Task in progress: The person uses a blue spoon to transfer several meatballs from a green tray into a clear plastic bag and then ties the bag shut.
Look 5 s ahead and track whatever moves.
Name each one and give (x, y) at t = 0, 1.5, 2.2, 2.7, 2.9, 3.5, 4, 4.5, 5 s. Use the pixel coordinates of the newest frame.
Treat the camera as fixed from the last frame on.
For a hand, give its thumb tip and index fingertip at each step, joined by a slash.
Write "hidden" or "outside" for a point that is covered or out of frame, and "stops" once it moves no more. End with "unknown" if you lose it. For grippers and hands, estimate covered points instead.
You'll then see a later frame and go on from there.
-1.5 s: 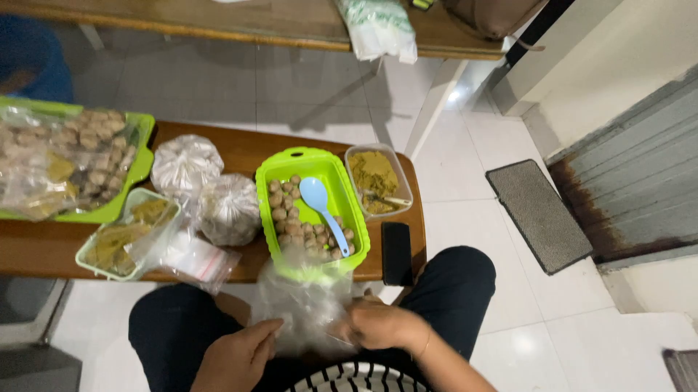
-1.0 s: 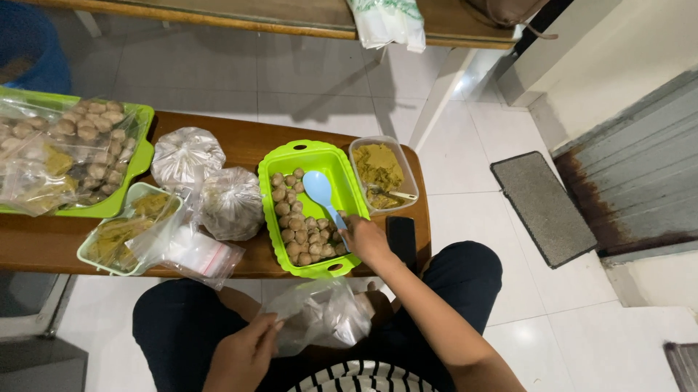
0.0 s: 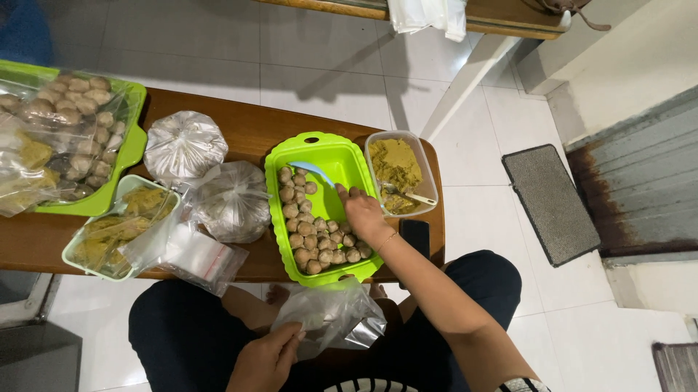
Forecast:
blue plastic spoon: (320, 174) (356, 178) (346, 199) (329, 204) (321, 205) (338, 212) (351, 294) (340, 337) (325, 314)
clear plastic bag: (329, 317) (328, 318) (327, 321) (324, 326) (326, 325) (325, 321) (329, 330) (321, 329) (309, 331)
scoop of three meatballs: hidden hidden hidden hidden hidden (323, 196) (318, 283) (310, 330) (291, 334)
left hand: (299, 341)/(305, 328) (297, 345)/(303, 333) (296, 347)/(301, 337) (293, 349)/(299, 339) (295, 347)/(300, 339) (283, 338)/(290, 327) (276, 320)/(289, 312) (284, 318)/(293, 305) (261, 321)/(267, 297)
right hand: (359, 210)/(339, 184) (401, 215)/(382, 187) (379, 230)/(366, 206) (346, 229)/(343, 214) (338, 228)/(333, 217) (361, 234)/(356, 219) (402, 303)/(377, 292) (379, 332)/(355, 323) (369, 332)/(349, 311)

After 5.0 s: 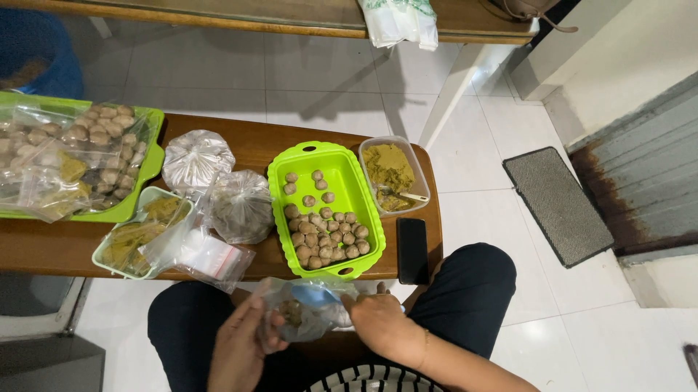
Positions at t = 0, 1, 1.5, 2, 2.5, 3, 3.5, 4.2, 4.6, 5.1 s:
blue plastic spoon: (320, 295) (325, 183) (318, 197) (315, 197) (329, 216) (314, 309) (335, 316) (345, 229) (337, 217) (334, 224)
clear plastic bag: (305, 311) (309, 307) (308, 308) (307, 308) (299, 305) (308, 307) (310, 322) (322, 319) stops
scoop of two meatballs: hidden hidden hidden (298, 188) (306, 208) (295, 315) hidden hidden hidden hidden
left hand: (261, 301)/(267, 282) (268, 312)/(276, 299) (268, 311)/(277, 298) (267, 313)/(275, 299) (266, 306)/(273, 291) (278, 307)/(283, 290) (266, 313)/(273, 296) (279, 327)/(288, 312) stops
right hand: (363, 315)/(345, 297) (343, 214)/(341, 202) (336, 213)/(330, 206) (332, 213)/(328, 207) (362, 235)/(350, 234) (348, 316)/(337, 315) (383, 313)/(361, 303) (388, 253)/(369, 235) (384, 249)/(362, 225) (365, 261)/(355, 238)

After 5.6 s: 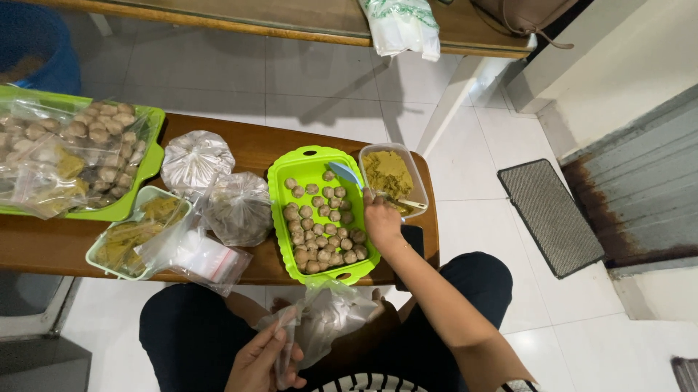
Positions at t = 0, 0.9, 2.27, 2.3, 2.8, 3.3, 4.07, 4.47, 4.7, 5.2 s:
blue plastic spoon: (349, 175) (329, 212) (342, 308) (342, 309) (327, 297) (351, 213) (321, 210) (329, 221) (334, 289) (323, 293)
clear plastic bag: (323, 322) (320, 321) (319, 327) (318, 327) (311, 324) (318, 327) (313, 332) (314, 328) (316, 329) (307, 319)
scoop of four meatballs: hidden (318, 212) (319, 313) (319, 315) (294, 317) hidden hidden hidden hidden hidden
brown meatball: hidden hidden hidden hidden hidden hidden (301, 199) (311, 212) (307, 292) hidden
left hand: (283, 331)/(290, 315) (281, 329)/(286, 314) (275, 323)/(279, 306) (275, 323)/(278, 307) (272, 326)/(277, 307) (277, 327)/(282, 311) (278, 328)/(281, 312) (273, 325)/(277, 306) (272, 322)/(275, 301) (269, 324)/(269, 302)
right hand: (374, 208)/(367, 187) (347, 235)/(339, 233) (398, 303)/(358, 300) (398, 305)/(358, 303) (369, 313)/(358, 305) (390, 236)/(376, 223) (341, 227)/(336, 219) (362, 244)/(354, 234) (385, 293)/(365, 289) (372, 323)/(373, 332)

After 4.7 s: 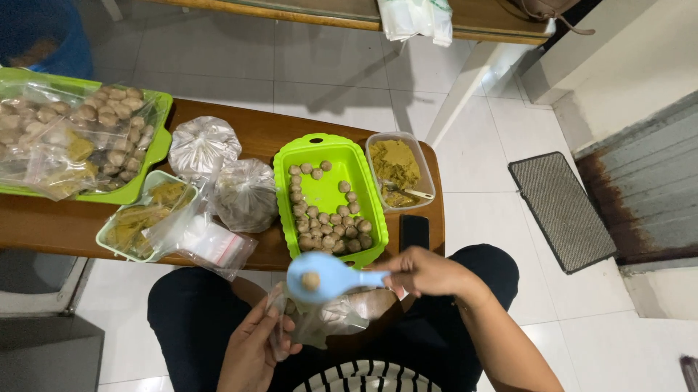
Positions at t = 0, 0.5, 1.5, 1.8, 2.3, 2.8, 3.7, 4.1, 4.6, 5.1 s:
blue plastic spoon: (336, 278) (326, 281) (334, 177) (319, 193) (333, 197) (337, 223) (316, 283) (331, 253) (322, 180) (314, 183)
clear plastic bag: (318, 316) (309, 306) (317, 303) (314, 306) (317, 304) (316, 303) (307, 307) (313, 304) stops
scoop of several meatballs: hidden hidden hidden (303, 184) (318, 184) (315, 213) hidden hidden hidden hidden
right hand: (387, 282)/(367, 278) (374, 312)/(375, 321) (341, 212)/(348, 200) (330, 210)/(327, 202) (348, 214)/(345, 207) (375, 243)/(362, 234) (352, 299)/(343, 290) (381, 260)/(367, 252) (335, 200)/(344, 204) (341, 202)/(332, 187)

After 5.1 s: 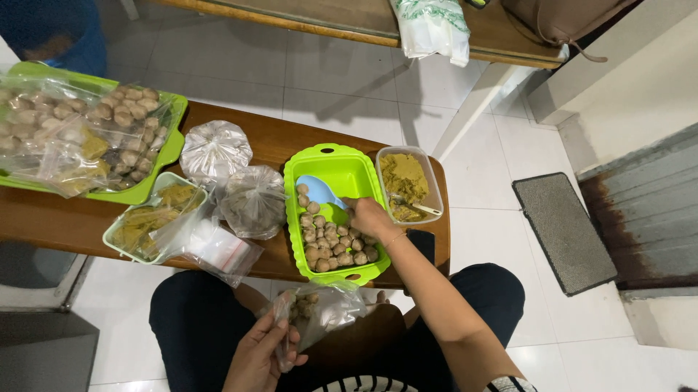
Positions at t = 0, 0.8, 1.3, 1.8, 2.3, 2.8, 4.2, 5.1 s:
blue plastic spoon: (324, 194) (327, 226) (320, 300) (381, 325) (356, 241) (350, 203) (339, 220) (354, 327)
clear plastic bag: (318, 314) (312, 313) (311, 317) (336, 339) (346, 331) (346, 333) (342, 334) (339, 340)
brown meatball: (302, 189) (303, 220) hidden hidden hidden hidden hidden hidden
scoop of three meatballs: hidden hidden hidden hidden hidden hidden (326, 212) (330, 336)
left hand: (286, 319)/(287, 297) (277, 316)/(280, 298) (276, 317)/(276, 293) (294, 333)/(297, 306) (304, 334)/(306, 311) (302, 334)/(306, 311) (300, 335)/(303, 310) (299, 332)/(303, 306)
right hand: (350, 214)/(341, 199) (366, 246)/(354, 239) (384, 318)/(352, 300) (440, 334)/(415, 322) (399, 270)/(381, 251) (390, 234)/(374, 219) (356, 241)/(353, 233) (406, 332)/(381, 322)

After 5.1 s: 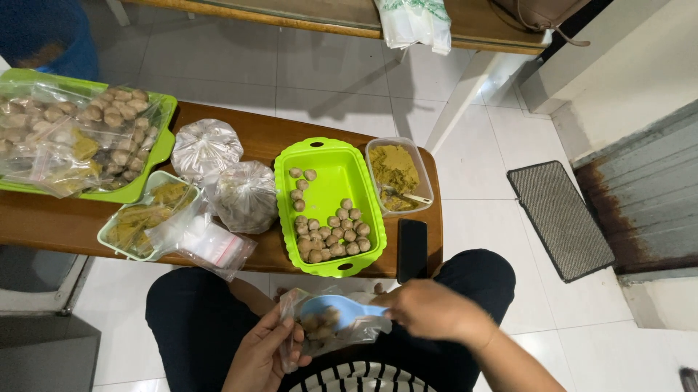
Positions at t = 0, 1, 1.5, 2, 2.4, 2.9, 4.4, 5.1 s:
blue plastic spoon: (344, 311) (328, 179) (322, 198) (332, 205) (345, 288) (347, 212) (318, 202) (334, 250)
scoop of two meatballs: hidden hidden (304, 188) (310, 193) (320, 298) hidden hidden hidden
scoop of two meatballs: hidden hidden hidden hidden hidden hidden (302, 193) (312, 244)
right hand: (394, 315)/(370, 307) (349, 208)/(346, 196) (338, 215)/(336, 208) (361, 226)/(355, 217) (396, 294)/(375, 286) (390, 224)/(372, 216) (337, 219)/(332, 212) (382, 262)/(363, 251)

